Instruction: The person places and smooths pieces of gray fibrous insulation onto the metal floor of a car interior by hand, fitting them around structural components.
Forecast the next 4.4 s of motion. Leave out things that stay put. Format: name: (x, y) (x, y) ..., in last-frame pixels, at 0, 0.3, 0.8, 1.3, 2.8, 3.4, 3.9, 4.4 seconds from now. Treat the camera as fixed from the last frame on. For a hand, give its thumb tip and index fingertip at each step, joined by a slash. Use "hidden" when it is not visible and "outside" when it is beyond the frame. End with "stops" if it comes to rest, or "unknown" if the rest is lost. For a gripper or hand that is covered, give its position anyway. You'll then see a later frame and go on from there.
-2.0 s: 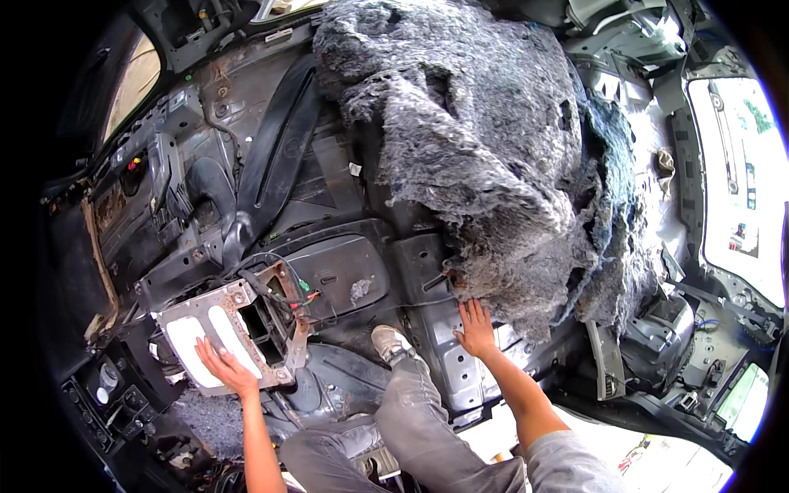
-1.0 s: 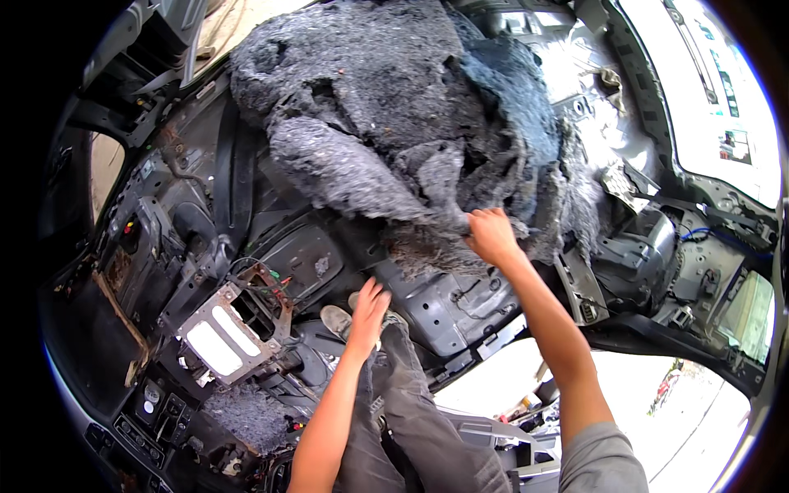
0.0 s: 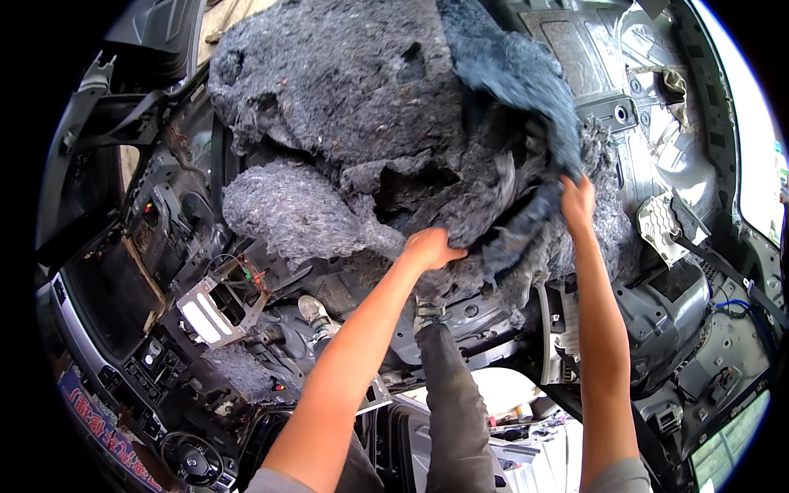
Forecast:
large gray insulation mat: (339, 84) (339, 84) (339, 84) (339, 84) (339, 84) (339, 84) (339, 84) (341, 60)
ragged gray insulation piece: (351, 222) (381, 235) (353, 287) (307, 329) (318, 389) (347, 417) (576, 255) (365, 255)
blue insulation piece: (536, 123) (607, 216) (600, 254) stops
left hand: (465, 256)/(445, 240) (442, 310)/(422, 293) (376, 415)/(355, 394) (384, 392)/(379, 364) (355, 475)/(367, 461) outside (574, 403)/(559, 384) (412, 340)/(412, 317)
right hand: (564, 177)/(568, 170) (663, 260)/(656, 262) (466, 293)/(471, 297) (420, 328)/(427, 303) (387, 325)/(407, 322) (397, 352)/(400, 362) (627, 265)/(642, 255) (460, 83)/(485, 88)

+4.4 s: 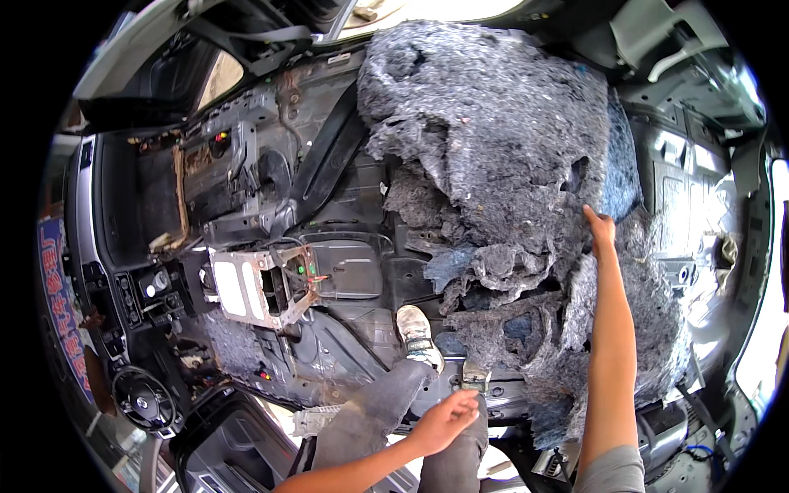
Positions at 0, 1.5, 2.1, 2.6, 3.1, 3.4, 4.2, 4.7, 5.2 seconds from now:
large gray insulation mat: (499, 129) (263, 301) (202, 333) (137, 230) (192, 238) (189, 230) (149, 256) (169, 365) (117, 452)
left hand: (477, 415)/(477, 394) (189, 318)/(198, 309) (140, 343)/(148, 329) (138, 321)/(153, 305) (150, 325)/(153, 281) (208, 378)/(196, 359) (155, 394)/(136, 370) (319, 446)/(295, 419) outside
right hand: (581, 205)/(592, 214) (286, 427)/(286, 422) (254, 465)/(252, 459) (272, 389)/(229, 321) (104, 166)/(97, 173) unknown

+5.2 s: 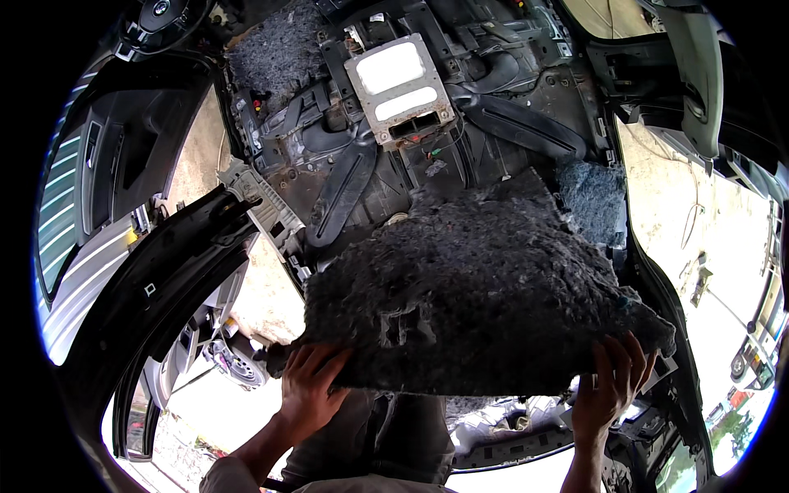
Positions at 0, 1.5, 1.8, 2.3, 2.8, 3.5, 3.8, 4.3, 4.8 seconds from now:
large gray insulation mat: (475, 296) (601, 77) (552, 86) (528, 102) (558, 96) (530, 91) (532, 104) (541, 126) (537, 128)
blue-gray insulation piece: (594, 203) (594, 203) (594, 203) (594, 203) (612, 210) (606, 208) (604, 196) stops
left hand: (348, 387)/(349, 353) (475, 116)/(472, 82) (516, 155)/(514, 135) (510, 191)/(511, 179) (540, 132)/(535, 118) (547, 152)/(544, 142) (524, 182)/(526, 174) (532, 211)/(541, 193) (507, 147)/(501, 134)
right hand: (586, 362)/(597, 346) (694, 115)/(700, 99) (616, 142)/(621, 137) (549, 181)/(554, 183) (570, 209)/(581, 210) (580, 188)/(602, 170) (550, 172)/(547, 157) (566, 190)/(565, 174) (558, 190)/(556, 175)

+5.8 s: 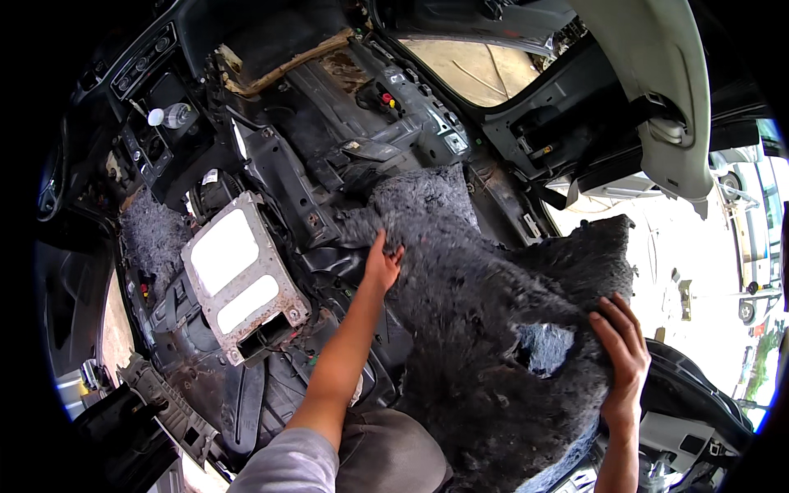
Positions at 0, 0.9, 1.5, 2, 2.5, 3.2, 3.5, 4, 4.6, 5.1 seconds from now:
large gray insulation mat: (493, 314) (439, 263) (433, 260) (532, 297) (586, 394) (163, 470) (116, 383) (102, 337) (97, 362) (108, 439)
left hand: (381, 230)/(387, 231) (422, 228)/(409, 201) (385, 258)/(366, 238) (421, 286)/(439, 292) (292, 417)/(283, 409) (314, 467)/(289, 458) (315, 459)/(293, 449) (323, 491)/outside (306, 492)/(289, 492) (206, 435)/(186, 436)
right hand: (596, 349)/(596, 316) (508, 319)/(505, 323) (524, 290)/(520, 300) (643, 300)/(635, 282) (397, 443)/(400, 427) unknown

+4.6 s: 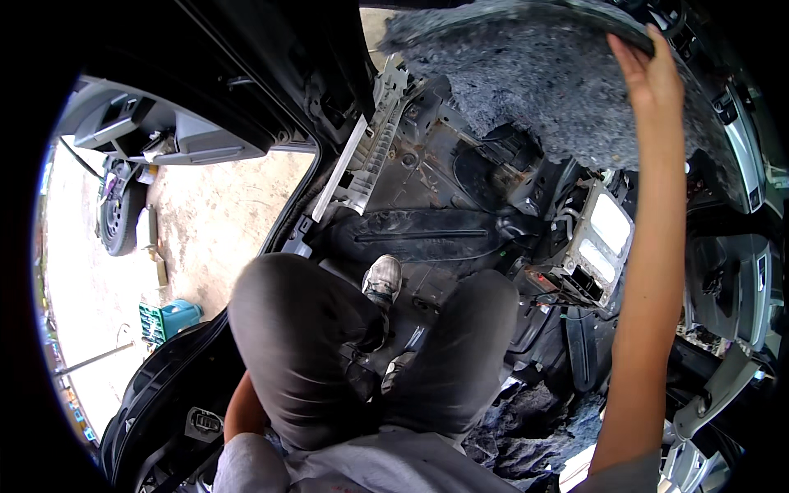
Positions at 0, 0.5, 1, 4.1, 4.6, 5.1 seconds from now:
large gray insulation mat: (542, 80) (503, 88) (440, 251) hidden hidden (698, 321)
left hand: (298, 326)/(275, 304) (345, 194)/(316, 160) (304, 171)/(300, 170) (313, 211)/(307, 200) (298, 203)/(297, 192) (518, 179)/(513, 175)
right hand: (645, 27)/(636, 28) (680, 89)/(664, 74) (468, 339)/(476, 333) unknown

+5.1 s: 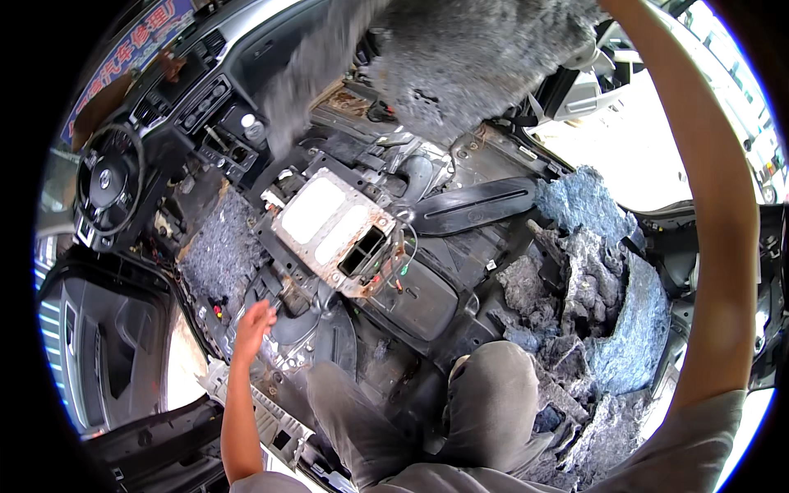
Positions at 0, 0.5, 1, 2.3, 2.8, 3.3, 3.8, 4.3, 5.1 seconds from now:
large gray insulation mat: (462, 55) (444, 195) (447, 202) (466, 191) stops
blue-gray insulation piece: (586, 207) (586, 207) (586, 207) (585, 210) (586, 217) (589, 219) (590, 223) (576, 205) (576, 205)
left hand: (265, 315)/(265, 309) (353, 201)/(346, 190) (355, 205)/(351, 200) (375, 199)/(370, 191) (505, 209)/(502, 195) (530, 189)/(529, 175) (496, 205)/(491, 188) (462, 219)/(454, 200) (453, 265)/(445, 254)
right hand: outside (493, 252)/(486, 239) (493, 270)/(489, 260) (566, 225)/(574, 216) (566, 238)/(575, 228) (569, 230)/(577, 220) (572, 229)/(579, 223) (490, 267)/(491, 245) (486, 282)/(478, 263)

